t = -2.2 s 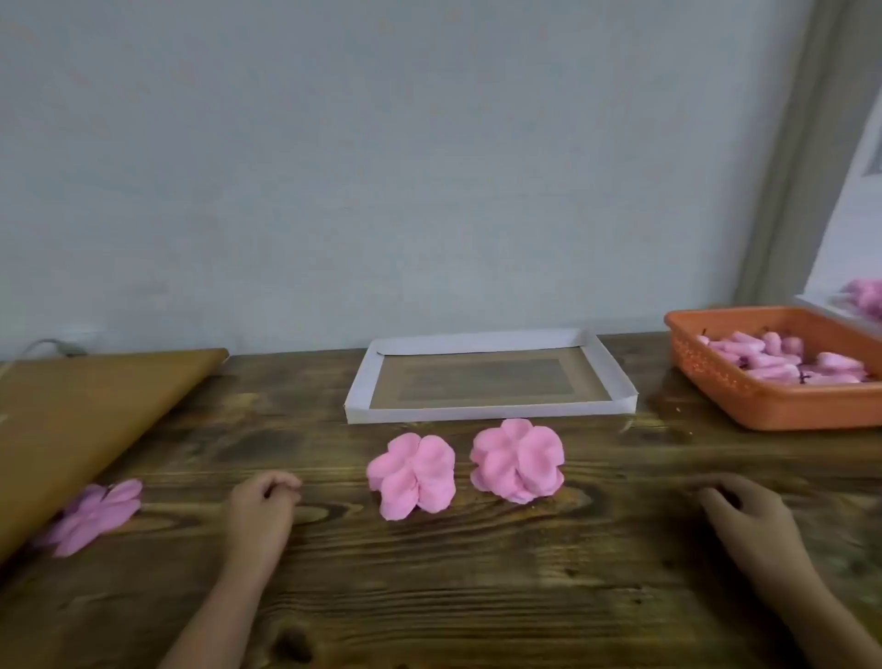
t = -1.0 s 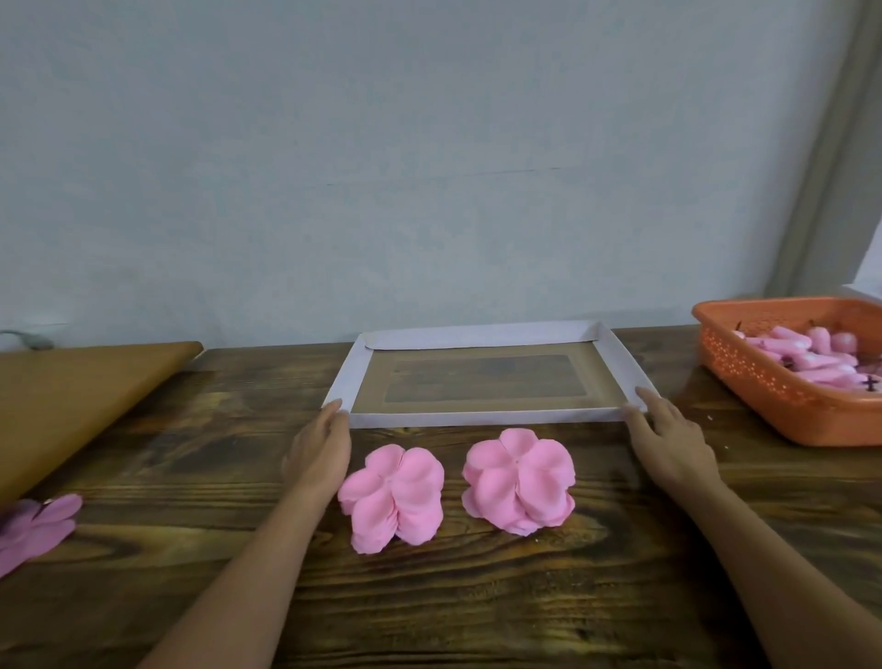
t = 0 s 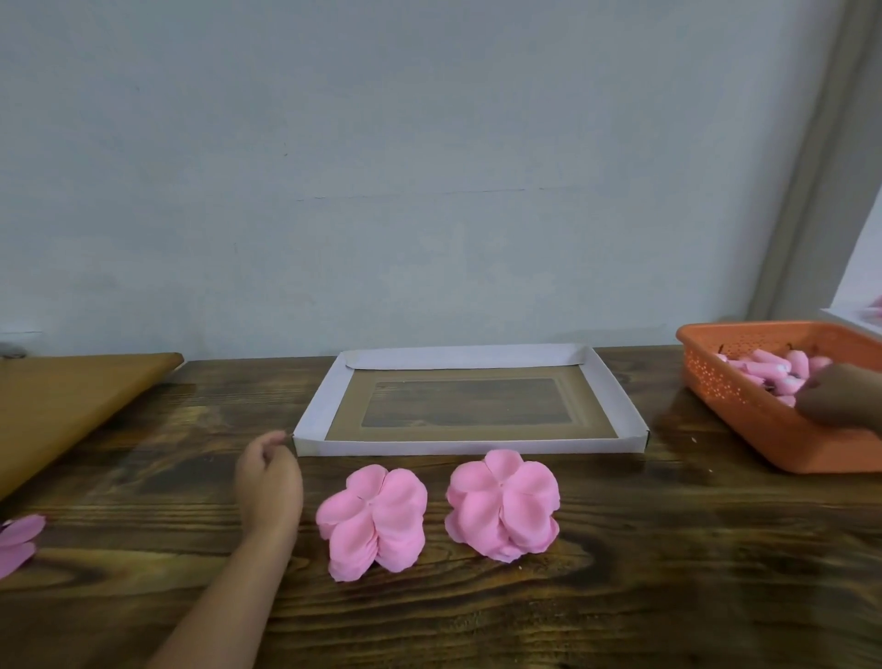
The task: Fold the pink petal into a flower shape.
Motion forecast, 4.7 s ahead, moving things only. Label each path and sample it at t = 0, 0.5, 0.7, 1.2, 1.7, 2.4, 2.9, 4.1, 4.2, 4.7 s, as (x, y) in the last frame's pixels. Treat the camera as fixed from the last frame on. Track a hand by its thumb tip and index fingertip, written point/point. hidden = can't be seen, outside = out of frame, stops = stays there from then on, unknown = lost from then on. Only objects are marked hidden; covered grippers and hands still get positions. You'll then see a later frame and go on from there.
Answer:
pink foam flower bud with stem: hidden hidden hidden (646, 379) (501, 481) (501, 455) (534, 439) (525, 445) (525, 445) (519, 440)

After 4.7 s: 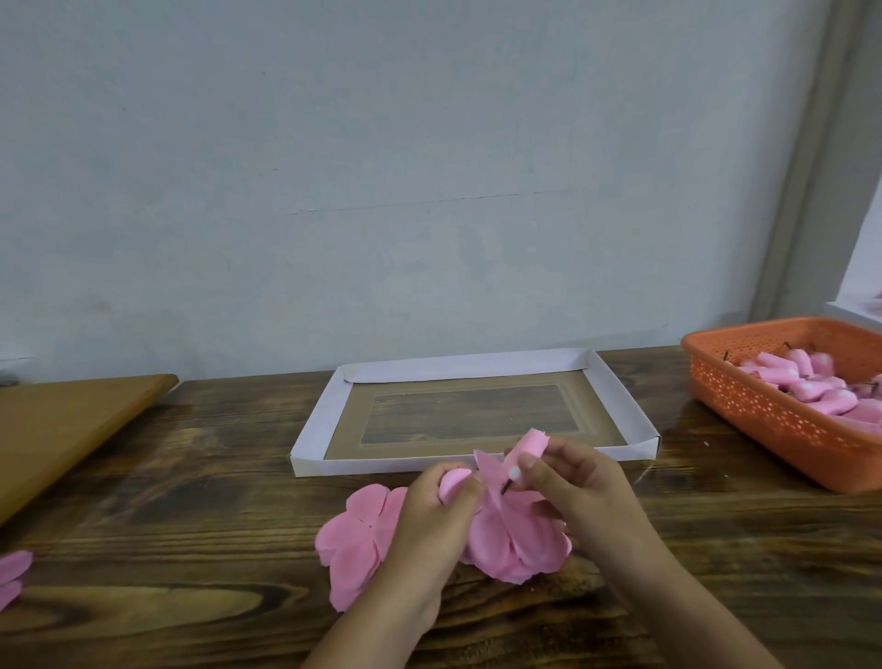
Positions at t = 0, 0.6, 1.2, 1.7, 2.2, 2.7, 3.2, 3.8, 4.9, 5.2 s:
pink foam flower bud with stem: (525, 454) (518, 463) (512, 472) (507, 477) (510, 471) (505, 471) (510, 469) (509, 468) (522, 463) (523, 459)
pink five-lobed petal sheet: (502, 503) (499, 509) (499, 514) (496, 511) (499, 508) (496, 508) (497, 506) (498, 507) (502, 493) (505, 486)
left hand: (473, 480)/(488, 476) (476, 483)/(496, 475) (481, 488)/(501, 481) (474, 471)/(517, 485) (495, 472)/(518, 485) (492, 471)/(513, 487) (481, 469)/(534, 496) (494, 477)/(513, 470) (503, 491)/(508, 474) (476, 476)/(502, 475)
right hand: (521, 455)/(508, 455) (511, 471)/(501, 463) (507, 477)/(491, 465) (497, 487)/(489, 466) (501, 487)/(512, 439) (502, 483)/(496, 462) (507, 481)/(504, 470) (504, 485)/(500, 469) (516, 462)/(505, 459) (519, 458)/(506, 456)

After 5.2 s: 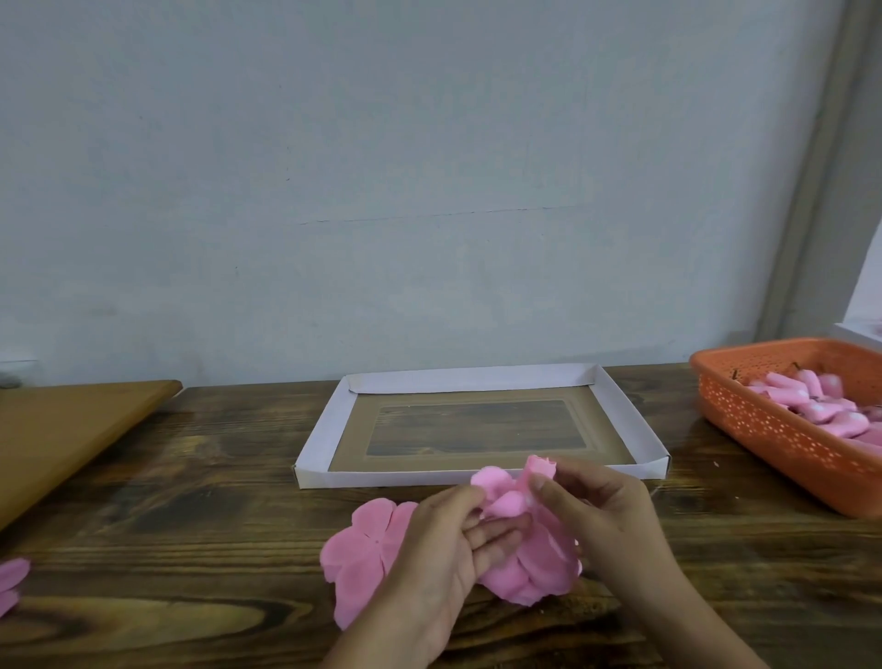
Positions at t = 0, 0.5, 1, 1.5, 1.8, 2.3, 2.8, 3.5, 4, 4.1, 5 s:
pink foam flower bud with stem: (536, 477) (534, 479) (527, 485) (521, 484) (518, 484) (493, 477) (498, 477) (519, 471) (520, 484) (521, 485) (528, 482)
pink five-lobed petal sheet: (520, 505) (526, 514) (526, 519) (520, 523) (518, 523) (508, 518) (516, 508) (527, 491) (524, 497) stops
left hand: (486, 492)/(512, 493) (506, 490)/(526, 488) (516, 498)/(524, 480) (511, 495)/(519, 478) (527, 493)/(523, 475) (504, 467)/(526, 480) (507, 471)/(522, 473) (530, 497)/(532, 469) (511, 483)/(527, 474) (510, 483)/(528, 475) (516, 486)/(540, 469)
right hand: (531, 476)/(519, 474) (530, 486)/(517, 474) (526, 490)/(508, 477) (525, 492)/(501, 479) (519, 493)/(506, 478) (544, 533)/(515, 498) (508, 514)/(497, 512) (522, 491)/(524, 472) (520, 491)/(510, 479) (521, 493)/(513, 484) (526, 494)/(519, 474)

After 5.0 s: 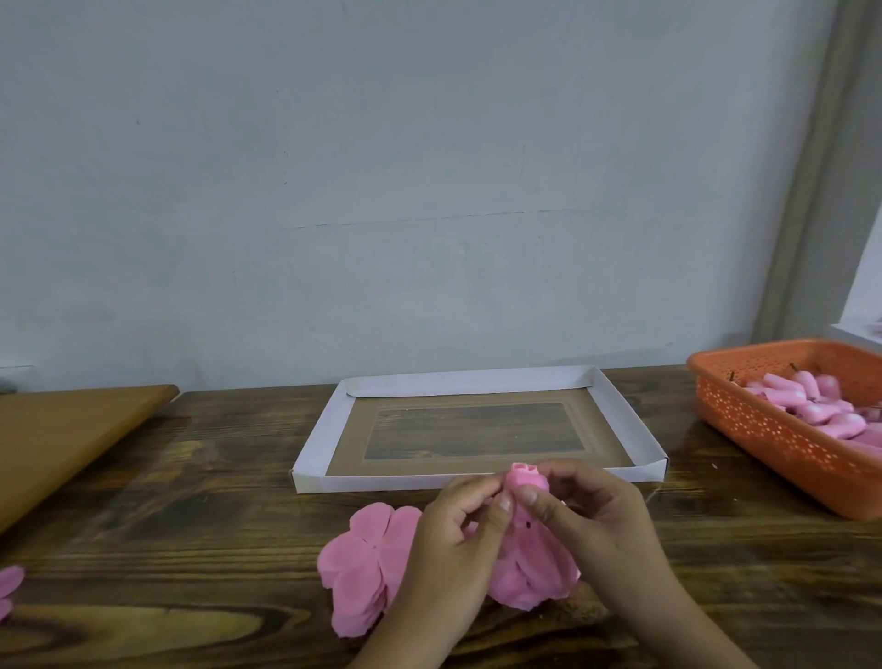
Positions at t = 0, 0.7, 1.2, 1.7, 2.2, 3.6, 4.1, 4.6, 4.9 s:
pink foam flower bud with stem: (525, 486) (527, 485) (518, 487) (466, 454) (479, 461) (510, 479) (510, 479) (510, 477) (516, 485)
pink five-lobed petal sheet: (526, 502) (528, 502) (521, 501) (478, 476) (489, 476) (511, 489) (508, 486) (510, 484) (514, 489)
left hand: (513, 490)/(538, 473) (524, 507)/(528, 468) (524, 509)/(523, 475) (480, 465)/(461, 443) (491, 483)/(483, 453) (510, 481)/(520, 458) (511, 488)/(511, 466) (520, 492)/(505, 471) (524, 511)/(502, 492)
right hand: (523, 498)/(517, 478) (526, 499)/(519, 477) (523, 500)/(511, 482) (545, 537)/(501, 474) (511, 503)/(500, 486) (523, 502)/(522, 491) (523, 503)/(519, 483) (514, 502)/(511, 484) (499, 520)/(513, 485)

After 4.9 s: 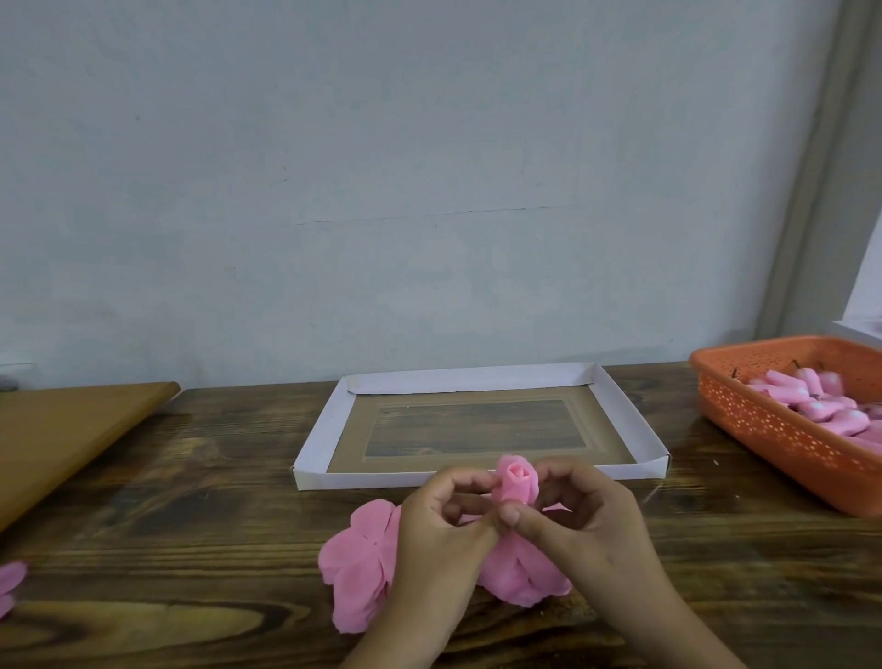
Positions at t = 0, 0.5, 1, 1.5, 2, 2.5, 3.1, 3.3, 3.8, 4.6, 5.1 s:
pink foam flower bud with stem: (517, 481) (527, 478) (528, 475) (547, 467) (529, 479) (519, 491) (520, 487) stops
pink five-lobed petal sheet: (515, 486) (525, 481) (526, 478) (540, 473) (513, 482) (499, 487) (509, 485) (512, 485) (517, 486) stops
left hand: (525, 507)/(503, 488) (526, 504)/(516, 480) (519, 513)/(520, 494) (492, 513)/(529, 488) (477, 486)/(479, 457) (474, 470)/(497, 472) (493, 480)/(503, 459) (494, 483)/(508, 468) (495, 481)/(501, 468) (504, 483)/(514, 463) (506, 483)/(517, 462)
right hand: (500, 516)/(514, 482) (508, 507)/(519, 489) (518, 490)/(515, 471) (540, 472)/(530, 464) (530, 492)/(516, 475) (514, 501)/(500, 474) (513, 497)/(495, 478) (513, 500)/(501, 473) (520, 497)/(510, 461) (520, 492)/(503, 479) (519, 490)/(491, 490)

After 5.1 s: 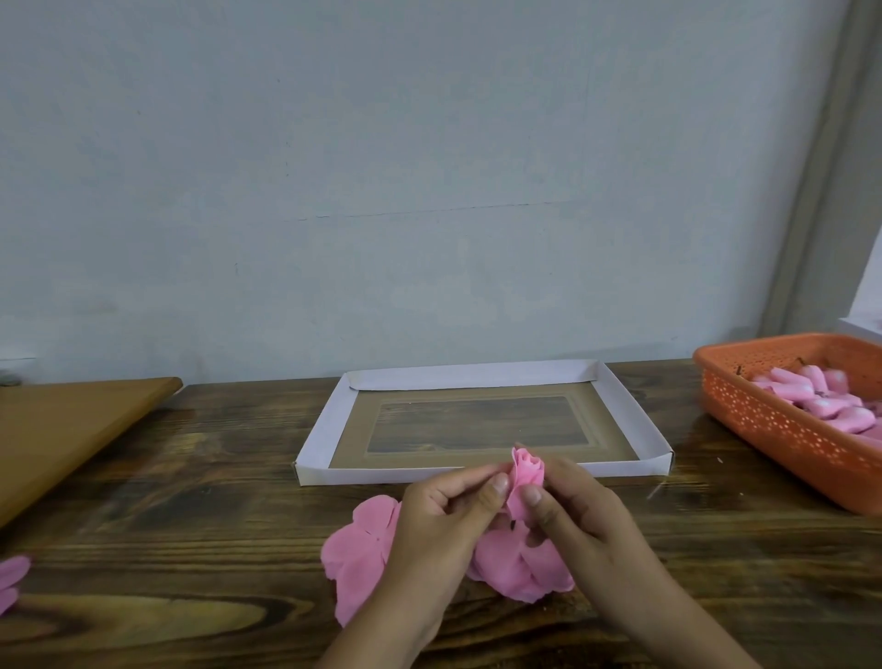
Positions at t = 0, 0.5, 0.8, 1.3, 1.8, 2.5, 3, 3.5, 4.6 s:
pink foam flower bud with stem: (526, 480) (526, 479) (527, 479) (531, 477) (526, 479) (527, 482) (531, 483) (523, 490) (516, 502)
pink five-lobed petal sheet: (525, 486) (525, 483) (525, 484) (530, 482) (524, 483) (526, 488) (529, 488) (523, 494) (516, 509)
left hand: (510, 479)/(521, 458) (521, 491)/(524, 459) (519, 496)/(517, 490) (524, 493)/(533, 496) (516, 493)/(513, 473) (507, 479)/(521, 470) (507, 488)/(524, 475) (541, 496)/(523, 452) (528, 477)/(538, 463)
right hand: (523, 486)/(495, 486) (525, 483)/(501, 501) (524, 481)/(494, 491) (526, 473)/(503, 499) (519, 492)/(496, 491) (522, 489)/(500, 502) (524, 485)/(506, 504) (513, 484)/(488, 482) (506, 515)/(510, 435)

